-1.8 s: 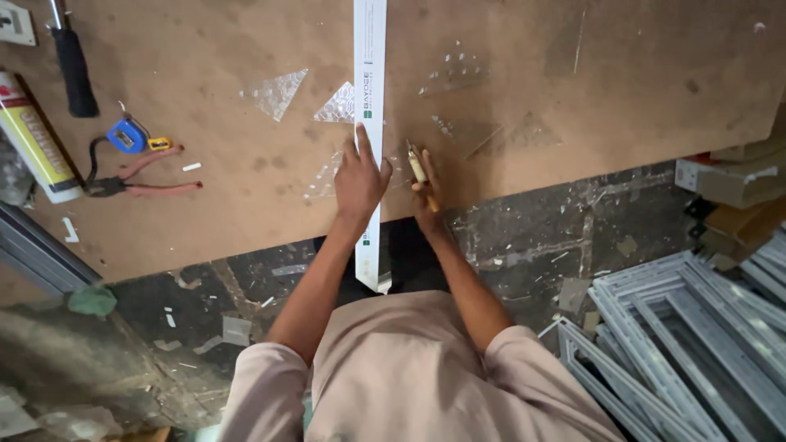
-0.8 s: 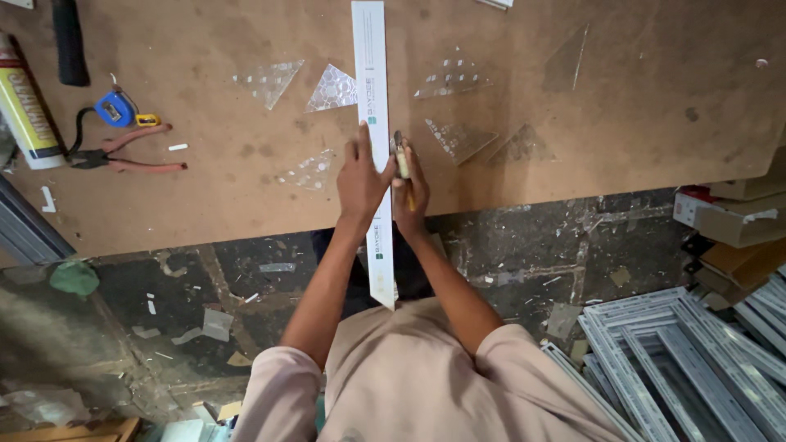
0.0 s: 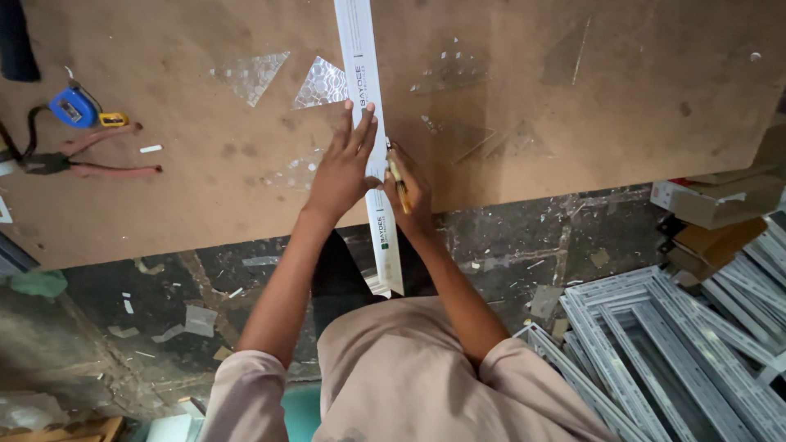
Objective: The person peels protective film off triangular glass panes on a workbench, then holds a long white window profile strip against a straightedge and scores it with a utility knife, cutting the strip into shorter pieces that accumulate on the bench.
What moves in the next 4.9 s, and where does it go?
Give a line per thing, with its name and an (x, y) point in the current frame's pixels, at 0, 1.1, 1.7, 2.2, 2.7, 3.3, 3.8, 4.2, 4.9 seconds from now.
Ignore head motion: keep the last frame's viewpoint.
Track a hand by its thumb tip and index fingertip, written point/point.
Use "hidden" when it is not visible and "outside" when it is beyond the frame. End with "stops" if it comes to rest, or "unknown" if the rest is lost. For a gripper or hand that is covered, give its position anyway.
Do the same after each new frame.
long white window profile strip: (368, 135) (368, 140) (395, 106) (478, 162) (487, 178) (473, 166) (342, 133) stops
yellow-handled cutter: (398, 178) (423, 203) (450, 180) (500, 231) (499, 244) (493, 230) (382, 191) (382, 169) (353, 128)
patterned triangular glass pane: (253, 76) (253, 76) (253, 76) (253, 76) (174, 77) (137, 70) stops
patterned triangular glass pane: (322, 86) (322, 86) (322, 86) (316, 87) (262, 93) (197, 82) stops
patterned triangular glass pane: (295, 172) (295, 172) (295, 172) (295, 172) (281, 178) (253, 163) stops
patterned triangular glass pane: (448, 69) (448, 69) (448, 69) (448, 69) (448, 69) (438, 77) (341, 110) (330, 104) (330, 104)
left hand: (374, 187)/(376, 121) (377, 185)/(369, 120) (390, 181)/(390, 137) (387, 126)/(380, 79) (281, 95)/(247, 49) (438, 117)/(436, 63) (345, 144)/(314, 100) (361, 163)/(331, 96) (352, 158)/(332, 97)
right hand: (389, 173)/(393, 149) (418, 195)/(412, 180) (416, 192)/(434, 179) (467, 228)/(485, 231) (471, 238)/(489, 244) (461, 225)/(480, 224) (360, 192)/(366, 182) (368, 181)/(380, 146) (345, 129)/(346, 98)

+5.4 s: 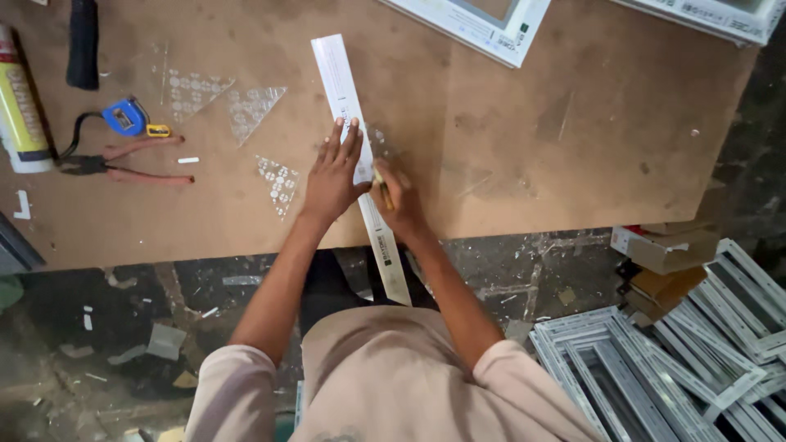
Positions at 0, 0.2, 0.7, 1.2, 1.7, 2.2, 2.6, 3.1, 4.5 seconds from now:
long white window profile strip: (360, 169) (363, 173) (316, 142) (287, 163) (352, 172) (377, 172) (357, 166) (388, 174) (383, 169)
yellow-handled cutter: (382, 187) (395, 195) (450, 195) (322, 126) (432, 190) (427, 200) (419, 208) (410, 207) (403, 207)
patterned triangular glass pane: (377, 139) (377, 139) (377, 139) (305, 99) (291, 92) stops
patterned triangular glass pane: hidden hidden (469, 180) (426, 189) (417, 176) (408, 160) stops
left hand: (370, 185)/(360, 131) (374, 189)/(359, 129) (338, 149)/(303, 93) (312, 170)/(254, 143) (381, 203)/(343, 170) (399, 196)/(370, 160) (356, 192)/(343, 152) (375, 201)/(365, 169) (394, 208)/(391, 150)
right hand: (373, 179)/(375, 158) (395, 195)/(393, 180) (435, 200)/(445, 184) (303, 140)/(300, 108) (409, 191)/(422, 172) (424, 206)/(430, 179) (414, 209)/(418, 186) (401, 208)/(410, 186) (399, 210)/(404, 187)

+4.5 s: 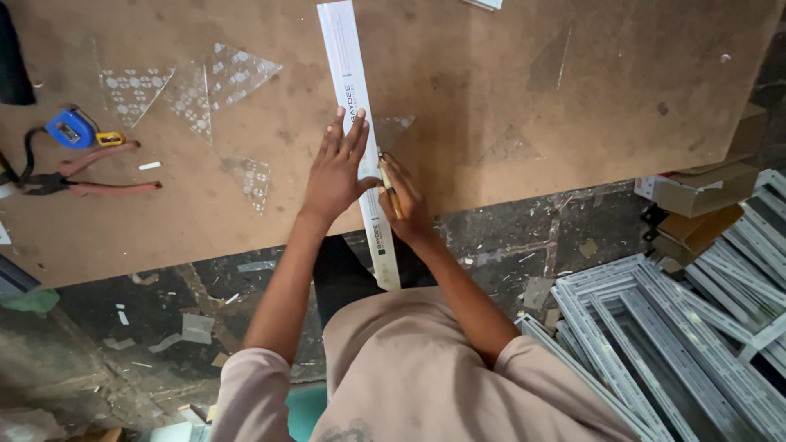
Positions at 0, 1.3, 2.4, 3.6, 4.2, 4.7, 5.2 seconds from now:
long white window profile strip: (361, 145) (362, 150) (305, 172) (281, 193) (305, 181) (367, 154) (354, 143)
yellow-handled cutter: (388, 184) (389, 194) (393, 168) (343, 95) (374, 155) (417, 181) (410, 198)
patterned triangular glass pane: (510, 145) (510, 145) (411, 148) (331, 127) (385, 145) (393, 151) (393, 151)
left hand: (379, 186)/(366, 123) (375, 182)/(364, 121) (319, 150)/(256, 133) (307, 187)/(249, 160) (332, 178)/(283, 144) (388, 142)/(349, 89) (378, 155)/(347, 114)
right hand: (383, 188)/(386, 161) (382, 194)/(383, 171) (370, 185)/(390, 154) (343, 128)/(334, 96) (377, 177)/(374, 171) (409, 180)/(417, 155) (402, 194)/(406, 174)

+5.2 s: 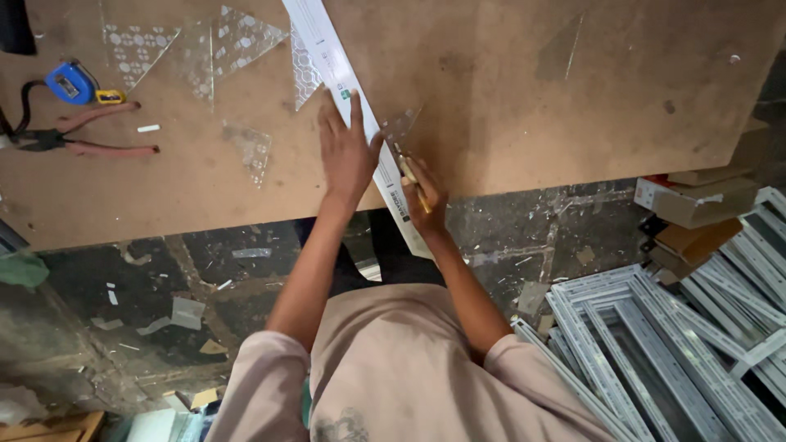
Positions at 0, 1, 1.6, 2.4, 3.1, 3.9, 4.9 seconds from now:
long white window profile strip: (359, 120) (366, 124) (368, 126) (367, 124) (283, 94) (556, 125) (556, 125)
yellow-handled cutter: (413, 180) (404, 187) (395, 160) (409, 185) (443, 230) (492, 273) (432, 212)
left hand: (383, 135)/(353, 89) (390, 179)/(372, 110) (383, 170)/(373, 111) (388, 171)/(374, 96) (307, 123)/(266, 83) (473, 120)/(468, 77) (370, 124)/(365, 121)
right hand: (405, 175)/(410, 156) (398, 182)/(398, 160) (386, 152)/(387, 129) (405, 182)/(404, 164) (448, 224)/(438, 213) (505, 267)/(492, 253) (467, 203)/(430, 189)

